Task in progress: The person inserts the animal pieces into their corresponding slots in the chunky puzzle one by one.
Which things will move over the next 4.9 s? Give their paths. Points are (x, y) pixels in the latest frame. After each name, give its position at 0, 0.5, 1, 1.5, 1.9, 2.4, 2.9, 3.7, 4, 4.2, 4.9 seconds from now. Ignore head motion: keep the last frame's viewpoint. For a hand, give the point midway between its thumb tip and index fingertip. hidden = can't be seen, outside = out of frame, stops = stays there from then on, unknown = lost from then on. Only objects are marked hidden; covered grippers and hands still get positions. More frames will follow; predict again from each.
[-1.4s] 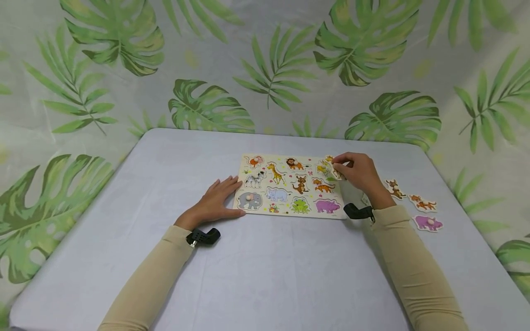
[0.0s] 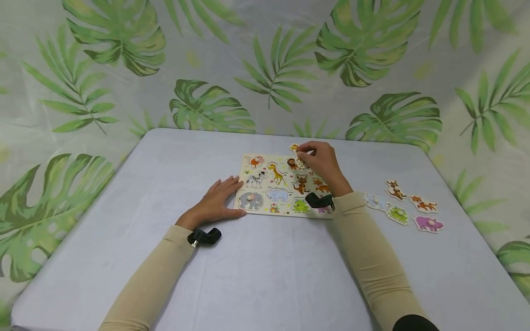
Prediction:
yellow giraffe puzzle piece: (298, 155) (284, 155) (277, 156) (279, 163) (278, 168) (276, 171) stops
right hand: (300, 152) (287, 152) (280, 154) (281, 159) (280, 164) (278, 168) stops

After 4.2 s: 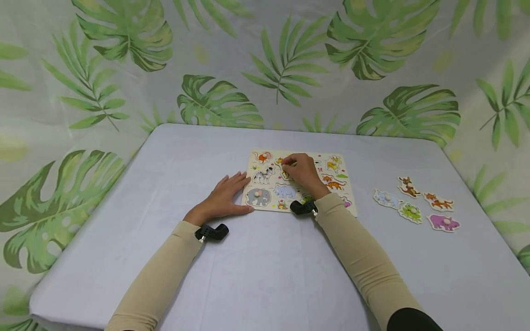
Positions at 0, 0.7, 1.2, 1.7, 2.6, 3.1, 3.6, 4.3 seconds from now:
right hand: (285, 166) (285, 166) (286, 164) (290, 160) (302, 152) (315, 149) (338, 150) (357, 152)

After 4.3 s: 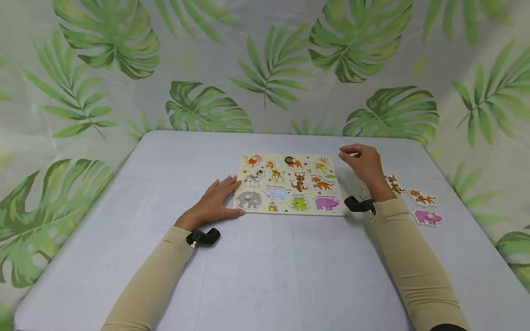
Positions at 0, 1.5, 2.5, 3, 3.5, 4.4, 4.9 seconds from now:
right hand: (343, 152) (379, 163) (391, 171) (395, 176) stops

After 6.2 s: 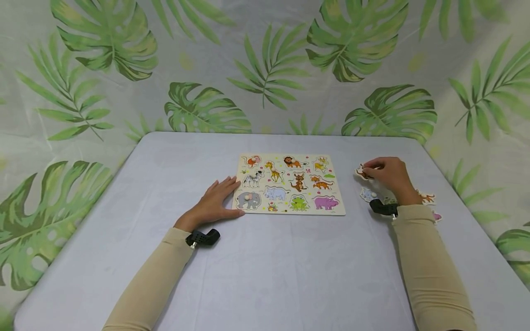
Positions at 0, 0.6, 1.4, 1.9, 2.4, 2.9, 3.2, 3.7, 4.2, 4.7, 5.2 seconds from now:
brown kangaroo puzzle piece: (364, 172) (351, 171) (340, 168) (332, 168) (324, 166) (313, 165) (308, 167) (303, 173) (301, 177) (299, 182) (298, 183)
right hand: (366, 168) (354, 167) (343, 166) (335, 164) (325, 163) (315, 162) (310, 163) (305, 170) (303, 173) (301, 176) (300, 177)

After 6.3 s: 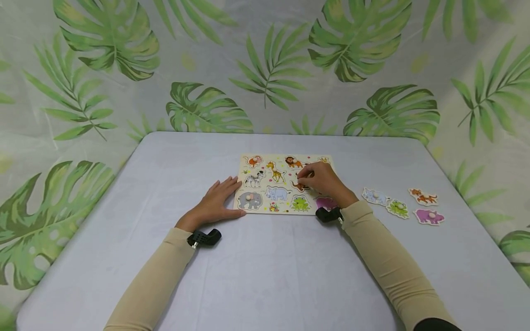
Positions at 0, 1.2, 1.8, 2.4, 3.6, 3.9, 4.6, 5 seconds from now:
right hand: (301, 180) (304, 175) (316, 163) (343, 159) (387, 169) (391, 170) (408, 180) (417, 185)

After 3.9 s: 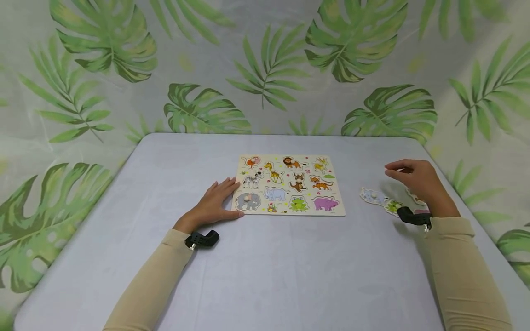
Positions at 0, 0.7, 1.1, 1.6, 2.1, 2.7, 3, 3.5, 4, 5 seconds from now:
orange tiger puzzle piece: (421, 196) (421, 196) (421, 196) (421, 196) (421, 197) (422, 197) (421, 197) (418, 195) (414, 190) (386, 181)
right hand: (388, 170) (406, 180) (414, 185) (421, 189) (423, 193) (422, 195) (422, 195) (421, 192) (416, 188) (388, 178)

